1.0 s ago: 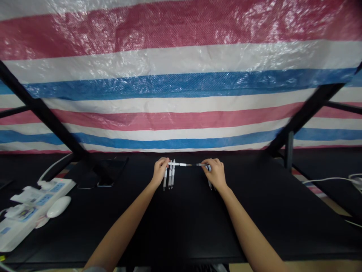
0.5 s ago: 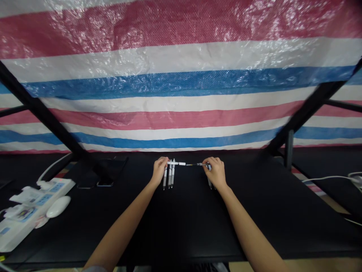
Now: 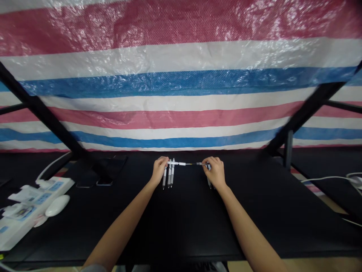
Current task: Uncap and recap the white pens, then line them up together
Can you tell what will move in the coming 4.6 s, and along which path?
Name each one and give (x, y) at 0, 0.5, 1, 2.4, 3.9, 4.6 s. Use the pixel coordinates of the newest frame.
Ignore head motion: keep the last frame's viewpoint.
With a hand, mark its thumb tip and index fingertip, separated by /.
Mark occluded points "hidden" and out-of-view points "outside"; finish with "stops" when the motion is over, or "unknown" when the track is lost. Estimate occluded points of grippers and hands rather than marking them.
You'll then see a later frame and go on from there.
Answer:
left hand: (168, 157)/(166, 167) (171, 159)/(170, 168) (173, 160)/(173, 168) (176, 163)/(176, 164) stops
right hand: (205, 164)/(202, 164) (201, 166)/(198, 166) (196, 167)/(195, 167) (198, 163)/(197, 170) (197, 166)/(197, 165) (198, 163)/(200, 174)

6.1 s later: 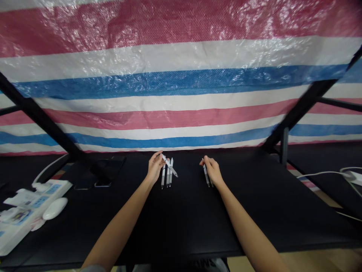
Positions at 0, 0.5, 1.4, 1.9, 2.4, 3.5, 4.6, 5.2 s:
left hand: (163, 155)/(163, 151) (164, 156)/(165, 154) (172, 154)/(172, 152) (171, 154)/(172, 152) (169, 154)/(170, 152) (168, 152)/(168, 153) (173, 159)/(175, 158) (174, 159)/(176, 158)
right hand: (205, 156)/(200, 166) (215, 154)/(208, 162) (213, 149)/(208, 158) (212, 150)/(208, 158) (212, 150)/(208, 158) (212, 150)/(208, 158) (211, 151)/(205, 155) (200, 159)/(202, 161)

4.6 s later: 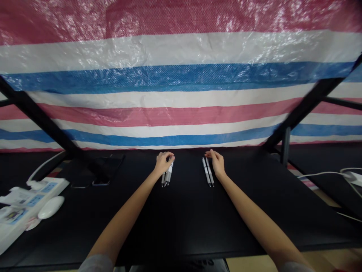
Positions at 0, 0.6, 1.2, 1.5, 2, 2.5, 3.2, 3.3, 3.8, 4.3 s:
white pen with gray grip: (170, 171) (171, 171) (173, 171) (173, 172) (174, 172) (180, 174) (173, 173) stops
white pen with gray grip: (206, 172) (206, 172) (204, 172) (211, 161) (203, 158) (198, 156) (196, 155) (196, 155) (194, 155) (189, 161)
left hand: (173, 158)/(175, 156) (174, 157)/(176, 156) (176, 159)/(176, 158) (176, 160)/(176, 158) (178, 161)/(178, 158) (177, 161)/(176, 160) (173, 161)/(178, 158) (176, 162)/(179, 158) (178, 163)/(177, 160) (182, 164)/(182, 162)
right hand: (212, 149)/(206, 153) (200, 158)/(202, 159) (200, 160)/(199, 158) (208, 153)/(206, 150) (201, 158)/(200, 152) (201, 159)/(196, 153) (201, 158)/(196, 152) (201, 158)/(196, 153) (201, 158)/(195, 152) (198, 161)/(192, 158)

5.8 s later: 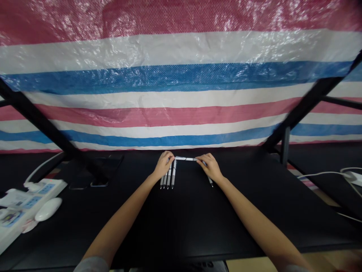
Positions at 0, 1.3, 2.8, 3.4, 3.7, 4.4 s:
left hand: (173, 156)/(174, 159) (176, 159)/(175, 159) (173, 156)/(171, 167) (175, 159)/(176, 157) (174, 157)/(174, 163) (168, 151)/(165, 164)

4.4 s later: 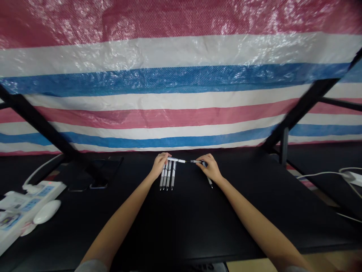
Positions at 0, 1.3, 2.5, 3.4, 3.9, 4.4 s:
left hand: (168, 153)/(165, 165) (165, 152)/(161, 163) (174, 159)/(175, 165) (174, 159)/(174, 161) stops

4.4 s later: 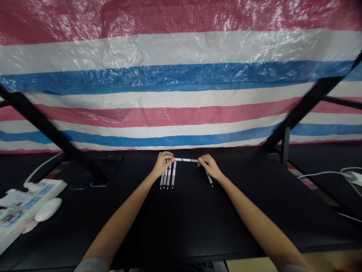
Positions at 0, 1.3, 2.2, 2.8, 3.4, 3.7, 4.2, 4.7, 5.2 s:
white pen with gray grip: (185, 159) (182, 157) (170, 168) (168, 168) stops
left hand: (174, 158)/(174, 160) (171, 153)/(171, 156) (169, 150)/(169, 151) (168, 150)/(169, 151) (165, 150)/(166, 151) (164, 150)/(165, 149) (165, 151)/(166, 152) stops

